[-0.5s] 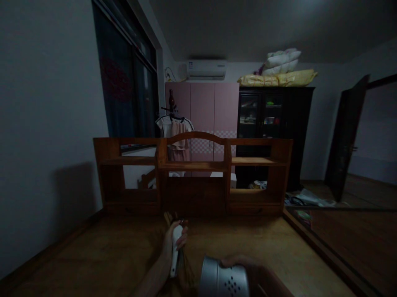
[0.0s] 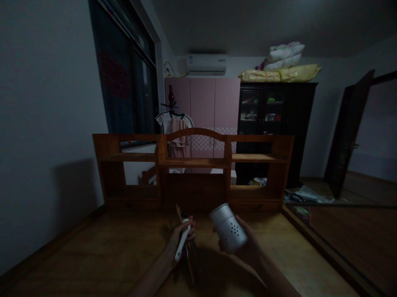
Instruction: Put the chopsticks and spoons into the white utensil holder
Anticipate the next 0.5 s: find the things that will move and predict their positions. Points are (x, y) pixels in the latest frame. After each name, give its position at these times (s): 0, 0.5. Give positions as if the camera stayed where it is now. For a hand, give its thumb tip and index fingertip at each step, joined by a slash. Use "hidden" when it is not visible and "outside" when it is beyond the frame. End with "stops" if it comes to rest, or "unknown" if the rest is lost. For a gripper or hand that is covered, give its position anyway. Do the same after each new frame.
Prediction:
perforated metal utensil holder: (228, 228) (233, 219)
white ceramic spoon: (182, 240) (187, 233)
right hand: (236, 216)/(220, 225) (240, 212)/(231, 214)

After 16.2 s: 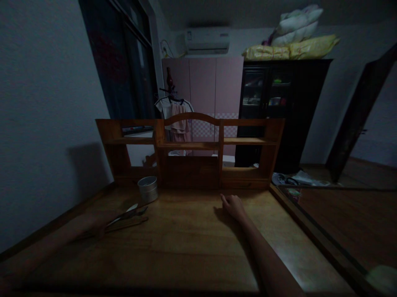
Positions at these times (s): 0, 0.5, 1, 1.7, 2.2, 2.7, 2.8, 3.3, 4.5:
perforated metal utensil holder: (148, 189) (148, 189) (148, 189) (148, 189) (148, 189) (148, 189) (148, 189) (148, 189) (211, 186)
bunch of wooden chopsticks and metal spoon: hidden hidden (183, 222) (180, 228) (180, 228) (180, 228) (180, 228) (188, 229) (188, 229)
white ceramic spoon: hidden hidden (131, 213) hidden hidden (199, 223) (198, 223) (191, 225) (185, 227)
right hand: (221, 195)/(224, 207) (222, 195)/(225, 207) (221, 195)/(225, 208) (221, 196)/(224, 207) (221, 196)/(225, 208) (221, 196)/(224, 208) (221, 196)/(224, 208) (221, 196)/(224, 208) (229, 191)/(229, 202)

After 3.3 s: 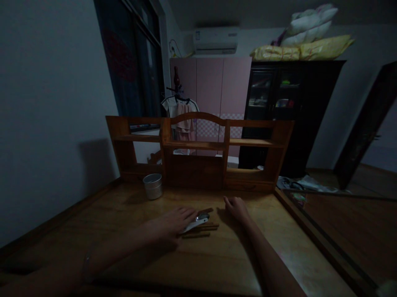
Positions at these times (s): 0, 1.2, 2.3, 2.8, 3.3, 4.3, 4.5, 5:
perforated metal utensil holder: (153, 186) (216, 186) (220, 195) stops
pair of wooden chopsticks: hidden hidden (195, 213) (193, 210) (190, 200) (195, 191) (200, 184) (194, 184)
left hand: (181, 242)/(200, 214) (211, 190)/(215, 190) (191, 216)/(194, 212) (189, 212)/(190, 211) (191, 205)/(194, 202) (200, 188)/(194, 187) (205, 183)/(199, 181) (201, 184)/(198, 180)
right hand: (225, 197)/(228, 209) (233, 192)/(233, 203) (231, 192)/(231, 203) (231, 192)/(230, 202) (230, 193)/(230, 202) (232, 192)/(232, 203) (234, 183)/(233, 192) (200, 162)/(202, 163)

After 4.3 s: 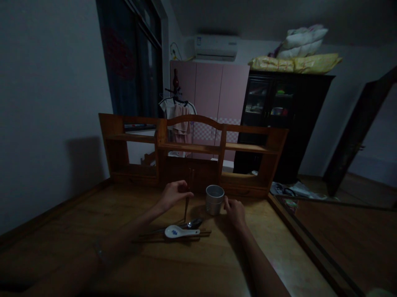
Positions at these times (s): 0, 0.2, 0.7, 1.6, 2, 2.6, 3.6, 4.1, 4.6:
pair of wooden chopsticks: (189, 195) (194, 188) (188, 188) (194, 189) (193, 189) (195, 188) (190, 178) (191, 173) (209, 163)
left hand: (194, 192)/(188, 191) (199, 187)/(194, 185) (195, 188)/(192, 184) (200, 190)/(194, 190) (199, 190)/(198, 189) (200, 189)/(197, 189) (195, 178)/(191, 181) (195, 177)/(193, 181) (205, 167)/(206, 167)
right hand: (227, 197)/(226, 208) (229, 188)/(227, 197) (195, 165)/(197, 166) (196, 169)/(198, 169) (195, 169)/(198, 170) (196, 169)/(198, 170) (191, 168)/(192, 165) (189, 169)/(190, 167) (212, 155)/(214, 156)

